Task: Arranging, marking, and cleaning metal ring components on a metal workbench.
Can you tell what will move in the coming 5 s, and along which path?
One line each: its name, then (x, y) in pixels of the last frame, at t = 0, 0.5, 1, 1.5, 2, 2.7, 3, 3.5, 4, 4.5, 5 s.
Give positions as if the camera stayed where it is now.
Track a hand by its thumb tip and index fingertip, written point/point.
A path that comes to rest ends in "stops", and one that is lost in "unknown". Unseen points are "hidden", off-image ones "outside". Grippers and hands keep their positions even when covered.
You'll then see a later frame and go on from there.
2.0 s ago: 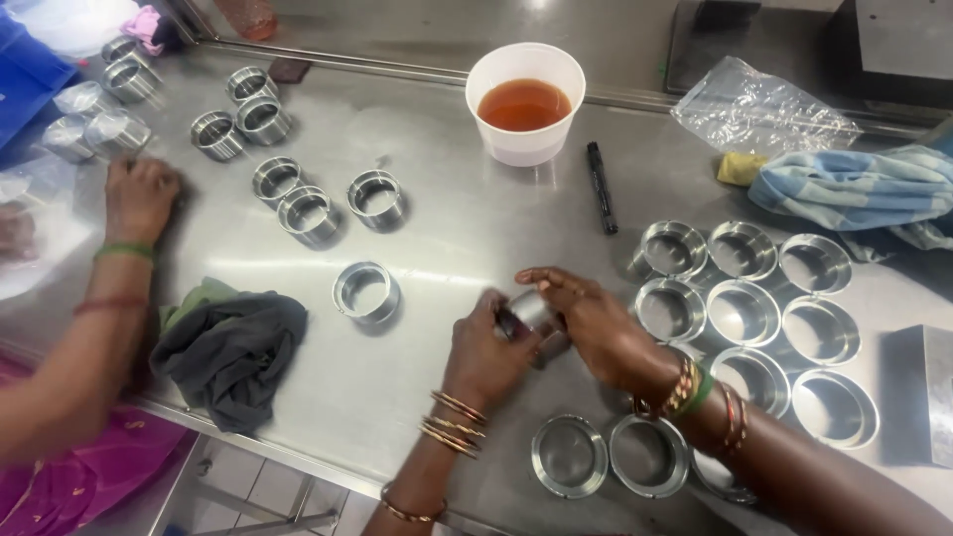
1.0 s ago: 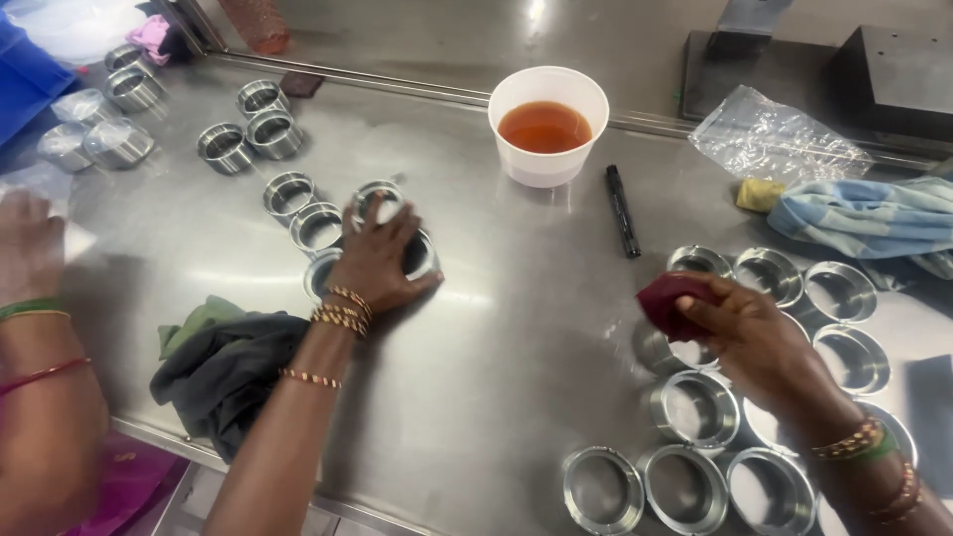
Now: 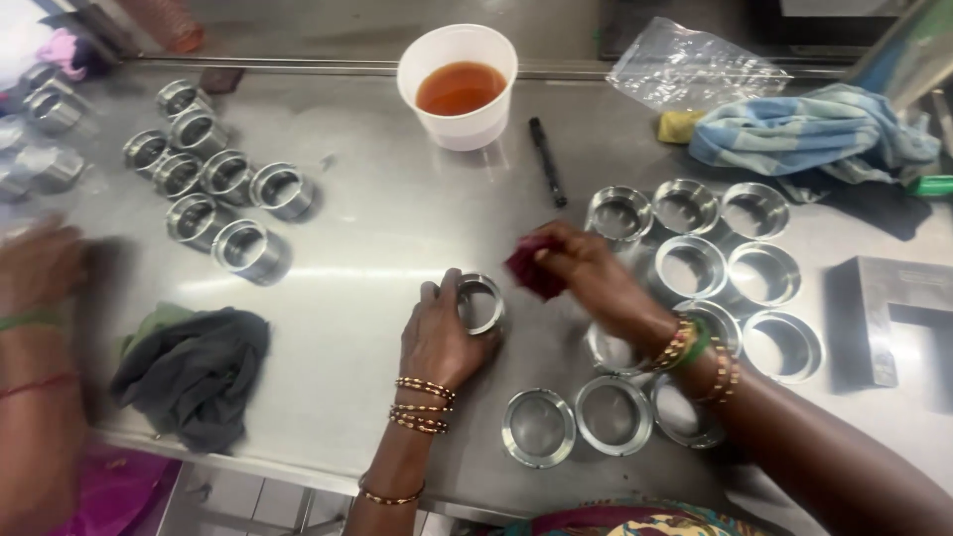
maroon scouring pad: (533, 266) (511, 307) (569, 252) (617, 206) (534, 269) (516, 362) (534, 302) (620, 274) (540, 297) (519, 340) (682, 211)
steel ring: (476, 304) (493, 322) (525, 345) (382, 324) (294, 318) stops
steel ring: (619, 214) (619, 214) (619, 214) (617, 231) (493, 324) (513, 338) (492, 291) (286, 251) stops
steel ring: (689, 266) (689, 266) (689, 266) (689, 266) (689, 266) (689, 266) (689, 266) (687, 275) (484, 322) (518, 325) (405, 235)
left hand: (499, 332)/(454, 269) (515, 328)/(489, 333) (501, 322)/(494, 343) (410, 341)/(366, 302) (521, 357)/(468, 287) (507, 326)/(482, 312) (517, 303)/(497, 272) (476, 296)/(447, 239) (511, 352)/(474, 282) (566, 339)/(504, 285) (436, 256)/(399, 204)
right hand: (532, 262)/(517, 261) (511, 285)/(486, 283) (524, 321)/(493, 298) (625, 196)/(614, 170) (535, 258)/(517, 229) (525, 307)/(498, 298) (532, 290)/(509, 269) (630, 253)/(617, 233) (547, 283)/(527, 278) (546, 317)/(513, 286) (704, 177)/(689, 159)

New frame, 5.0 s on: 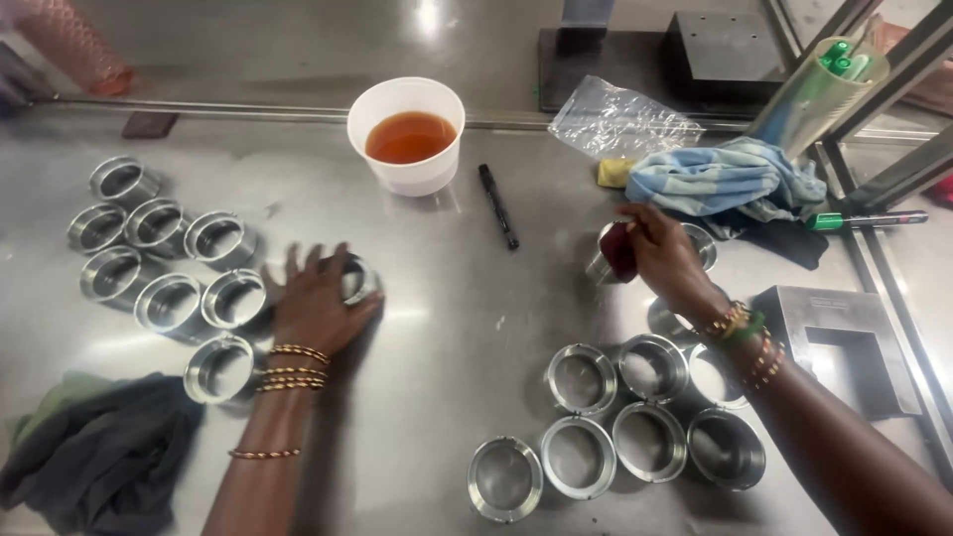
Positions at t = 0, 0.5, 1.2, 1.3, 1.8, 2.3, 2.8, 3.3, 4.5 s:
maroon scouring pad: (618, 252) (472, 311) (443, 387) (427, 389) (492, 345) (613, 283) (549, 308) (459, 363) (570, 281)
steel ring: (217, 241) (213, 229) (186, 246) stops
steel ring: (156, 225) (172, 210) (140, 228) stops
steel ring: (350, 278) (279, 235) (258, 251) (258, 251) (258, 251) (258, 251) (258, 251) (258, 251) (229, 215)
steel ring: (614, 253) (464, 312) (443, 367) (437, 363) (457, 351) (272, 310) (272, 310) (272, 310) (200, 267)
steel ring: (694, 247) (694, 247) (694, 247) (694, 247) (694, 247) (678, 263) (464, 360) (482, 361) (276, 270)
left hand: (382, 298)/(342, 245) (310, 256)/(258, 214) (470, 396)/(434, 338) (478, 376)/(426, 347) (461, 351)/(458, 322) (443, 344)/(382, 288) (488, 388)/(439, 317) (506, 369)/(459, 356) (322, 292)/(270, 232)
right hand: (635, 221)/(621, 205) (476, 288)/(457, 283) (445, 327)/(414, 332) (459, 327)/(428, 330) (501, 344)/(475, 306) (617, 257)/(603, 238) (551, 288)/(535, 288) (495, 319)/(468, 318) (585, 250)/(570, 259)

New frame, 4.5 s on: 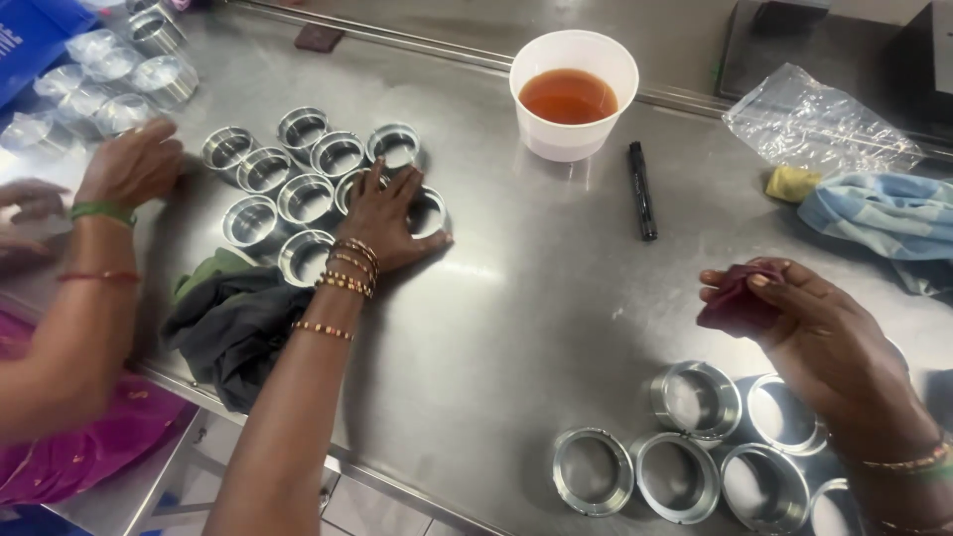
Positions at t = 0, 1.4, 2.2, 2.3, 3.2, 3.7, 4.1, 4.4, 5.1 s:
maroon scouring pad: (736, 304) (789, 372) (663, 373) (702, 367) (678, 443) (685, 404) (821, 385) (735, 401) (855, 404)
steel ring: (357, 194) (381, 214) stops
steel ring: (697, 400) (642, 344) (618, 363) (567, 337) (389, 283) stops
steel ring: (676, 476) (676, 476) (676, 476) (676, 476) (679, 432) (651, 378) (492, 257) stops
steel ring: (593, 471) (593, 471) (593, 471) (593, 471) (593, 471) (593, 471) (593, 471) (599, 482) (646, 450)
left hand: (449, 243)/(413, 171) (661, 377)/(619, 316) (620, 360)/(593, 316) (589, 353)/(553, 297) (671, 468)/(698, 399) (685, 418)/(643, 333) (591, 426)/(550, 323) (605, 535)/(581, 426) (679, 494)/(632, 402)
right hand: (768, 273)/(745, 279) (803, 359)/(773, 338) (697, 363)/(667, 330) (736, 354)/(704, 323) (718, 394)/(673, 377) (694, 385)/(664, 345) (872, 366)/(832, 334) (753, 388)/(731, 349) (667, 430)/(625, 397)

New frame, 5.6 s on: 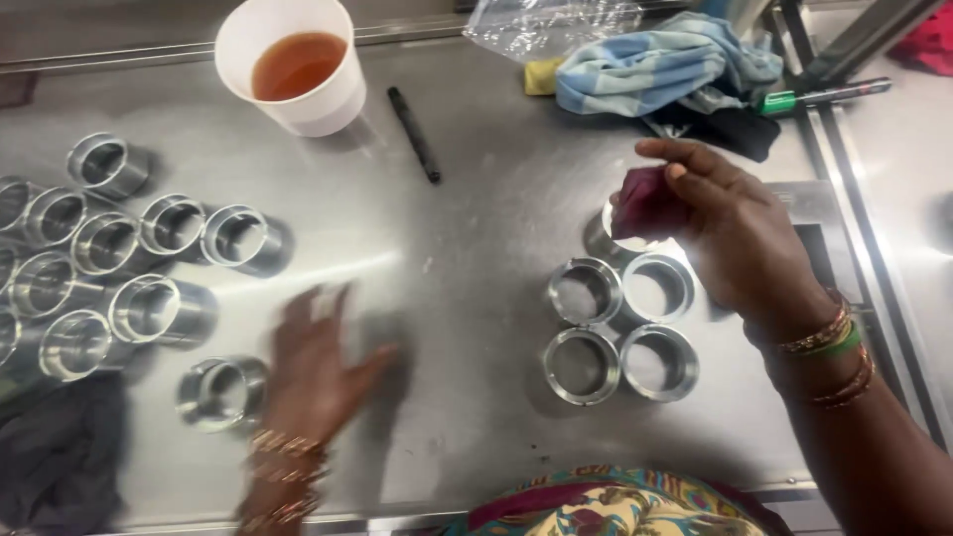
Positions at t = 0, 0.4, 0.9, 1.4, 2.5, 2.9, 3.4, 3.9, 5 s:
maroon scouring pad: (648, 205) (632, 219) (500, 315) (529, 288) (523, 349) (558, 299) (597, 243) (558, 281) (749, 216)
steel ring: (585, 290) (578, 283) (491, 300) (464, 298) (204, 302) stops
steel ring: (581, 365) (581, 365) (581, 365) (581, 365) (515, 340) (492, 323) (260, 344) stops
steel ring: (628, 226) (628, 226) (628, 226) (628, 226) (628, 226) (628, 226) (652, 221) (488, 321) (271, 279)
left hand: (395, 350)/(346, 283) (602, 323)/(560, 254) (504, 289)/(478, 296) (484, 284)/(459, 254) (524, 369)/(514, 301) (531, 354)/(480, 293) (376, 315)/(333, 254) (499, 353)/(458, 285) (481, 281)/(466, 212)
right hand: (673, 171)/(634, 158) (658, 193)/(632, 165) (509, 255)/(478, 255) (542, 273)/(518, 241) (535, 286)/(499, 284) (517, 295)/(483, 296) (610, 219)/(588, 197) (559, 269)/(545, 253) (787, 189)/(753, 171)

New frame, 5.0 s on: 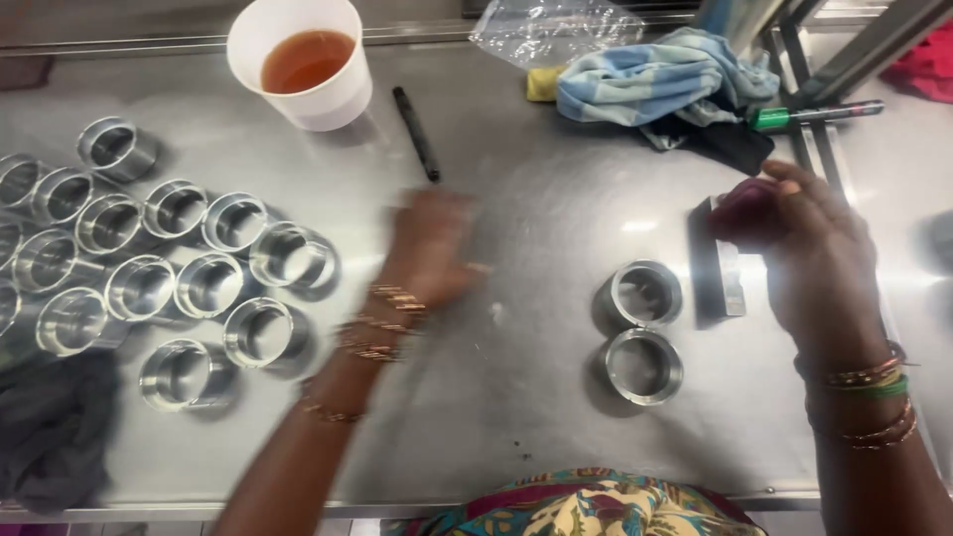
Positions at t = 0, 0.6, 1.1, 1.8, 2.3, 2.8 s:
maroon scouring pad: (748, 214) (569, 277) (605, 273) (654, 267) (708, 259) (550, 352)
steel ring: (645, 293) (558, 276) (530, 321) (455, 308) (330, 292) (330, 292)
steel ring: (642, 366) (642, 366) (642, 366) (642, 366) (667, 368) (561, 341)
left hand: (482, 270)/(471, 202) (558, 321)/(569, 243) (566, 366)/(528, 284) (477, 334)/(447, 256) (656, 412)/(665, 331) (548, 307)/(527, 337)
right hand: (785, 189)/(753, 171) (608, 255)/(582, 245) (555, 260)/(519, 262) (673, 247)/(653, 224) (737, 237)/(715, 209) (568, 285)/(540, 285)

